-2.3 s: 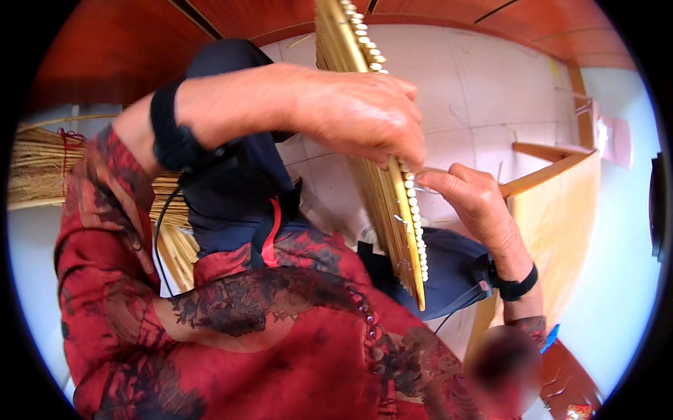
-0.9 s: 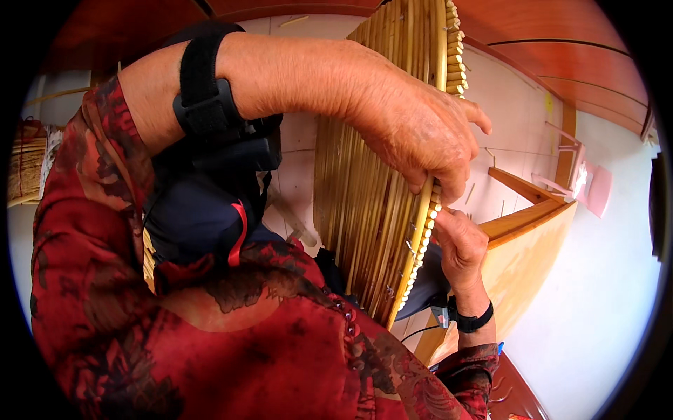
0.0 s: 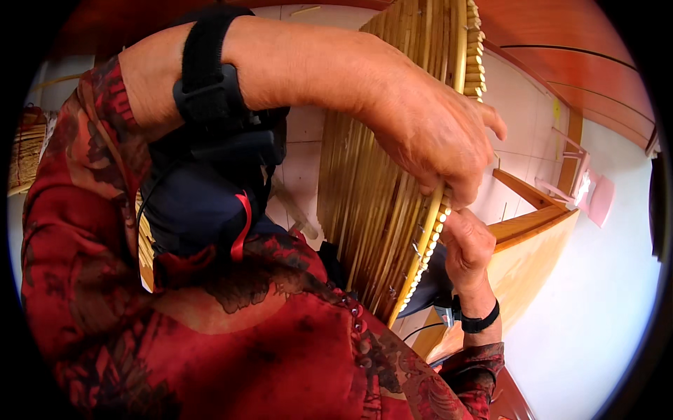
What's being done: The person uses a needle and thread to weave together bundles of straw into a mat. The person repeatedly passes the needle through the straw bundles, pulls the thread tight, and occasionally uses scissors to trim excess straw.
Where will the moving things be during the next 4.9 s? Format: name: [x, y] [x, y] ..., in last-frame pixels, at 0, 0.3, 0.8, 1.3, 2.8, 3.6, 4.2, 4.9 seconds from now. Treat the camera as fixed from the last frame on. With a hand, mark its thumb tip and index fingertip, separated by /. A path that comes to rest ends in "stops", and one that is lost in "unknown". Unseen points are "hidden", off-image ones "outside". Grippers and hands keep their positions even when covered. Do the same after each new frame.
woven straw mat: [384, 189] [381, 188] [381, 185] [384, 185] [502, 150] [507, 150] [516, 155] [468, 148]
left hand: [431, 190]/[435, 193] [433, 189]/[437, 198] [445, 188]/[439, 193] [439, 190]/[435, 195] [565, 93]/[568, 81] [528, 90]/[544, 68] [511, 109]/[530, 77] [510, 86]/[522, 59]
right hand: [439, 220]/[439, 212] [439, 219]/[443, 214] [438, 222]/[443, 212] [434, 219]/[436, 208] [523, 178]/[529, 179] [487, 160]/[500, 153] [490, 174]/[520, 162] [515, 138]/[529, 144]

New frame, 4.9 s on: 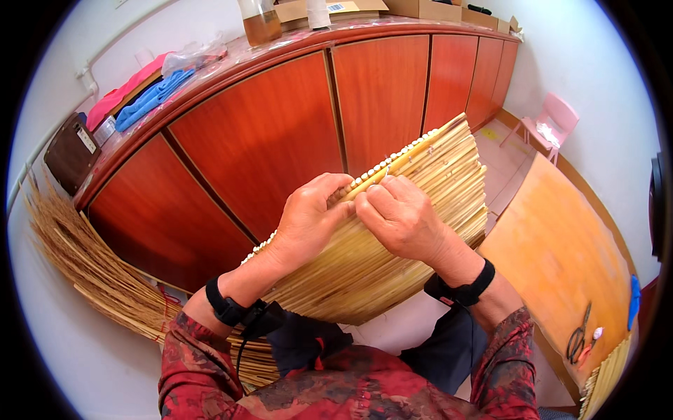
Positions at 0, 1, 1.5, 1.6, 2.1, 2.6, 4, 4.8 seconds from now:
woven straw mat: [373, 241] [383, 234] [385, 237] [385, 237] [392, 234] [401, 239] [396, 274] [401, 264]
sewing needle with thread: [370, 187] [382, 198] [378, 215] [379, 216] [396, 217] [414, 221] hidden hidden
left hand: [353, 203]/[350, 186] [357, 201]/[356, 189] [360, 211]/[359, 198] [362, 214]/[362, 201] [374, 214]/[375, 200] [388, 224]/[390, 202] [387, 240]/[386, 245] [375, 228]/[380, 235]
right hand: [368, 216]/[372, 211] [396, 184]/[392, 188] [397, 205]/[392, 210] [400, 208]/[394, 212] [421, 223]/[417, 222] [441, 223]/[434, 222] [575, 327]/[583, 320] [577, 337]/[584, 334]

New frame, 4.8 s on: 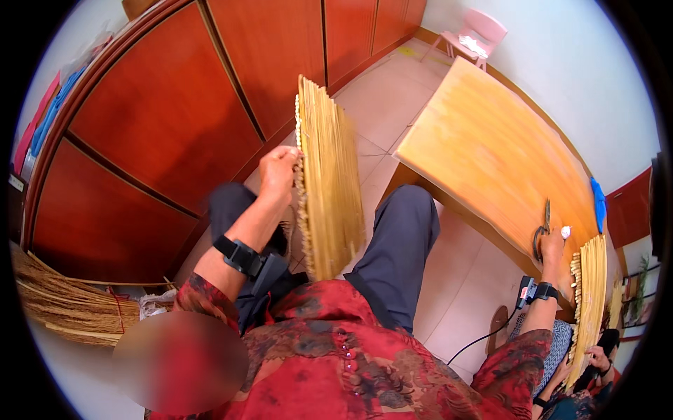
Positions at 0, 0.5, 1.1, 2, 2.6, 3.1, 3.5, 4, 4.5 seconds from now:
sewing needle with thread: hidden hidden [266, 171] [268, 179] [282, 176] [282, 175] [282, 174] [281, 176] [286, 176]
black scissors: [544, 231] [547, 215] [336, 200] [302, 178] [297, 171] [294, 172] stops
left hand: [293, 148]/[300, 154] [285, 166]/[291, 167] [276, 169]/[279, 171] [280, 175]/[283, 174] [284, 176]/[287, 176] stops
right hand: [546, 235]/[553, 232] [561, 236]/[567, 226] [343, 218]/[332, 220] [303, 194]/[310, 202] [307, 192]/[313, 197] [306, 194]/[315, 195] [306, 194]/[313, 193] [314, 190]/[312, 198] [311, 182]/[312, 193]

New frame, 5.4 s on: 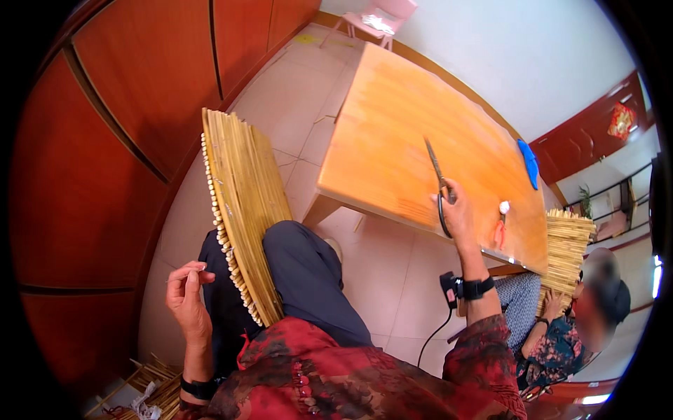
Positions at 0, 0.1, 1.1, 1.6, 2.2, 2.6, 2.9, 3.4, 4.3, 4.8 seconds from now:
sewing needle with thread: [197, 269] [205, 276] [260, 295] [289, 303] [276, 297] [352, 242] [336, 232] [326, 262] [377, 253] [373, 255]
black scissors: [443, 187] [457, 190] [467, 223] [468, 218] stops
left hand: [191, 272]/[196, 270] [199, 279]/[205, 277] [249, 312]/[252, 307] [289, 310]/[283, 307] [275, 309]/[267, 305] [245, 278]/[238, 276] [290, 273]/[289, 256] [309, 270]/[311, 267] [343, 282]/[348, 278] [339, 282]/[342, 280]
right hand: [433, 197]/[444, 183] [455, 195]/[463, 185] [462, 208]/[464, 204] [293, 303]/[294, 295] [279, 301]/[280, 298] [346, 242]/[341, 246] [368, 208]/[356, 218] [334, 255]/[332, 255] [380, 253]/[374, 253] [376, 256]/[371, 256]

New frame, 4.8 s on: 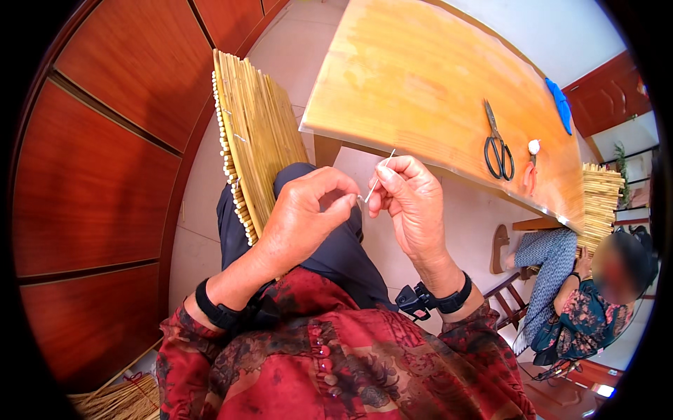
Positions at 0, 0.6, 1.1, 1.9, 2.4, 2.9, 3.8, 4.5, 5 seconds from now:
woven straw mat: [254, 136] [258, 136] [242, 144] [242, 152] [261, 152] stops
sewing needle with thread: [384, 168] [530, 138] [518, 136] [504, 121] [418, 142] [302, 180] [289, 189] [444, 94] [472, 84]
small ball of white thread: [534, 147] [534, 147] hidden hidden [282, 219] [258, 216] [230, 233] [207, 247] [179, 254]
left hand: [349, 201]/[352, 199] [246, 181]/[248, 143] [229, 200]/[231, 173] [225, 220]/[228, 188] [274, 246]/[261, 191] [268, 229]/[272, 179] [239, 242]/[256, 204] [202, 229]/[213, 228] [172, 243]/[183, 236]
right hand: [387, 168]/[382, 170] [529, 142]/[529, 142] [520, 141]/[520, 142] [491, 135]/[489, 132] [305, 199]/[291, 196] [306, 191]/[298, 187] [290, 195]/[289, 195] [448, 108]/[438, 98] [475, 100]/[470, 85]

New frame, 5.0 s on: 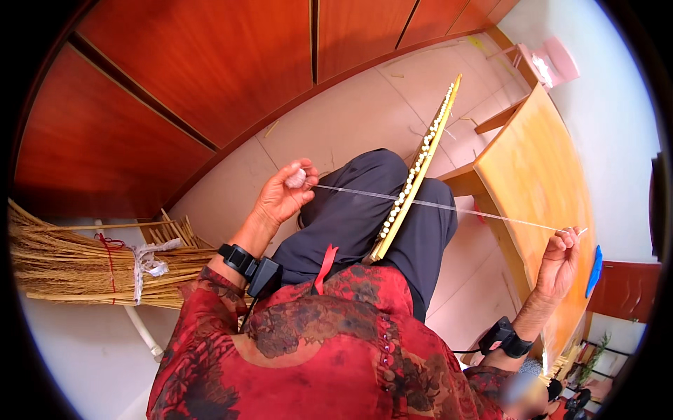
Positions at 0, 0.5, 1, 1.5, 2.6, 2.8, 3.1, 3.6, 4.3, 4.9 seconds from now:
sewing needle with thread: [579, 232] [605, 269] [598, 311] [579, 371] [545, 314] [575, 291] [571, 260] [524, 248] [535, 241] hidden
small ball of white thread: [296, 177] [259, 176] [290, 189] [544, 202] [547, 276] stops
left hand: [293, 162]/[307, 164] [252, 147]/[266, 149] [288, 176]/[293, 177] [541, 213]/[540, 206] [534, 246]/[545, 234] [552, 288]/[561, 274] [533, 275]/[527, 273] [505, 259]/[520, 236] [492, 250]/[497, 250] [496, 412]/[488, 409]
right hand: [576, 241]/[578, 231] [604, 283]/[604, 282] [616, 331]/[620, 322] [575, 374]/[576, 368] [548, 316]/[542, 312] [574, 296]/[569, 288] [569, 269]/[561, 262] [527, 257]/[521, 251] [530, 247]/[524, 241] [516, 341]/[516, 336]

